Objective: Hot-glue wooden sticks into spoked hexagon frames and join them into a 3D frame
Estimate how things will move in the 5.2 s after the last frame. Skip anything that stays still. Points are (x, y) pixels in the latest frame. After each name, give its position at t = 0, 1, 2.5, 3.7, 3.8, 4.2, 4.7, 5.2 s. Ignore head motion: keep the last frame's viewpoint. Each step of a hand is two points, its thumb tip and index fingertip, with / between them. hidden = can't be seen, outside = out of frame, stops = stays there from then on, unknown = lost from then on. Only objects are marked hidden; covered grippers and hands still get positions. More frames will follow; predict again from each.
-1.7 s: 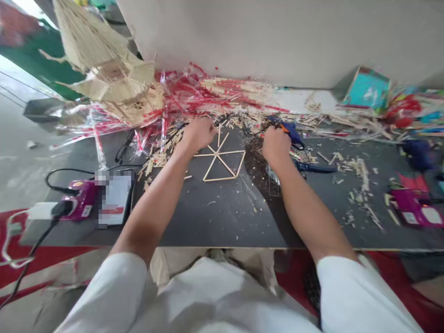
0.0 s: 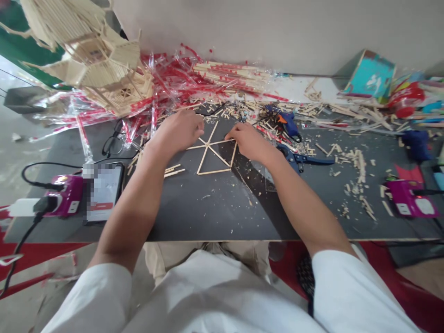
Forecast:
short wooden stick: hidden hidden hidden hidden hidden hidden (206, 123) (234, 130)
short wooden stick: hidden hidden hidden (169, 192) (166, 199) (168, 201) (168, 201) hidden
left hand: (200, 131)/(202, 133) (220, 149)/(221, 152) (228, 161)/(227, 166) (165, 172)/(169, 172) (164, 171)/(169, 174) (165, 168)/(166, 171) (189, 124)/(200, 125) (222, 124)/(232, 128)
right hand: (238, 138)/(225, 141) (236, 145)/(228, 145) (232, 165)/(230, 167) (262, 152)/(265, 157) (261, 152)/(262, 157) (258, 153)/(253, 158) (260, 157)/(261, 163) (246, 131)/(245, 131)

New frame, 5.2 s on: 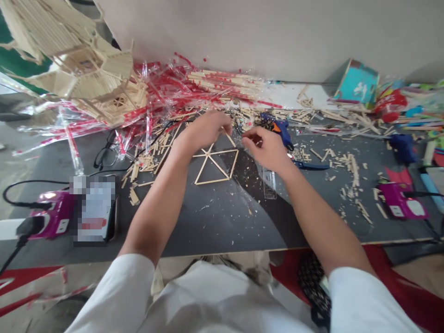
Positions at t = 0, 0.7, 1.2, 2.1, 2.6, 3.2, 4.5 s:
left hand: (218, 133)/(228, 137) (220, 136)/(220, 130) (217, 137)/(220, 129) (217, 136)/(219, 134) (217, 136)/(221, 132) (223, 142)/(222, 132) (217, 135)/(221, 132)
right hand: (242, 140)/(241, 140) (224, 141)/(232, 138) (230, 143)/(230, 140) (229, 144)/(228, 140) (231, 142)/(229, 141) (231, 140)/(229, 140) (231, 149)/(228, 149)

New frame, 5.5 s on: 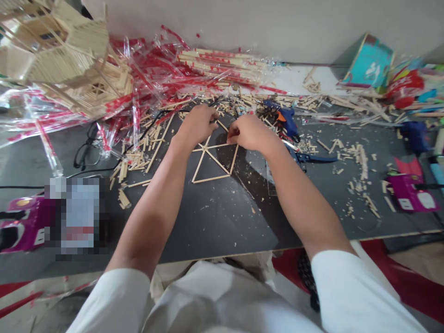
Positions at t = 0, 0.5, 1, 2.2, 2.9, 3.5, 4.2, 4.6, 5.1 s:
left hand: (214, 126)/(218, 120) (214, 125)/(221, 120) (222, 128)/(227, 136) (220, 127)/(227, 131) (227, 120)/(232, 122) (223, 168)/(225, 158) (227, 178)/(217, 154) (222, 176)/(217, 155) (222, 176)/(216, 156)
right hand: (230, 143)/(228, 141) (230, 142)/(228, 141) (236, 139)/(230, 138) (235, 141)/(233, 138) (236, 139)/(233, 140) (237, 172)/(228, 170) (234, 169)/(229, 171) stops

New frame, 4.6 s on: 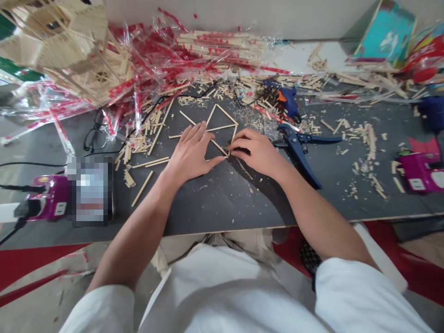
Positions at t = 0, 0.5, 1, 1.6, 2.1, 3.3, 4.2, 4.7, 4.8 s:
left hand: (221, 158)/(216, 138) (221, 158)/(215, 139) (201, 135)/(203, 130) (191, 165)/(194, 164) (191, 162)/(195, 164) (200, 161)/(202, 162) (208, 154)/(211, 154) (211, 113)/(213, 115) (208, 106)/(210, 110)
right hand: (232, 151)/(227, 153) (231, 151)/(228, 153) (232, 149)/(226, 151) (215, 161)/(212, 165) (214, 160)/(211, 165) (240, 142)/(235, 142) (246, 129)/(238, 126) (263, 105)/(267, 109) (263, 99)/(263, 103)

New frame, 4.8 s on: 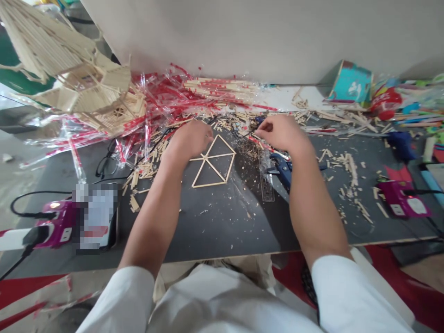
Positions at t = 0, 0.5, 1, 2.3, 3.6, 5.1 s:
left hand: (209, 139)/(211, 141) (203, 137)/(208, 136) (199, 136)/(202, 137) (202, 138)/(206, 137) (221, 155)/(216, 136) (221, 155)/(219, 135)
right hand: (256, 133)/(256, 136) (228, 143)/(228, 144) (229, 146)/(232, 150) (233, 143)/(230, 146) (228, 140)/(226, 142) (225, 140)/(223, 141)

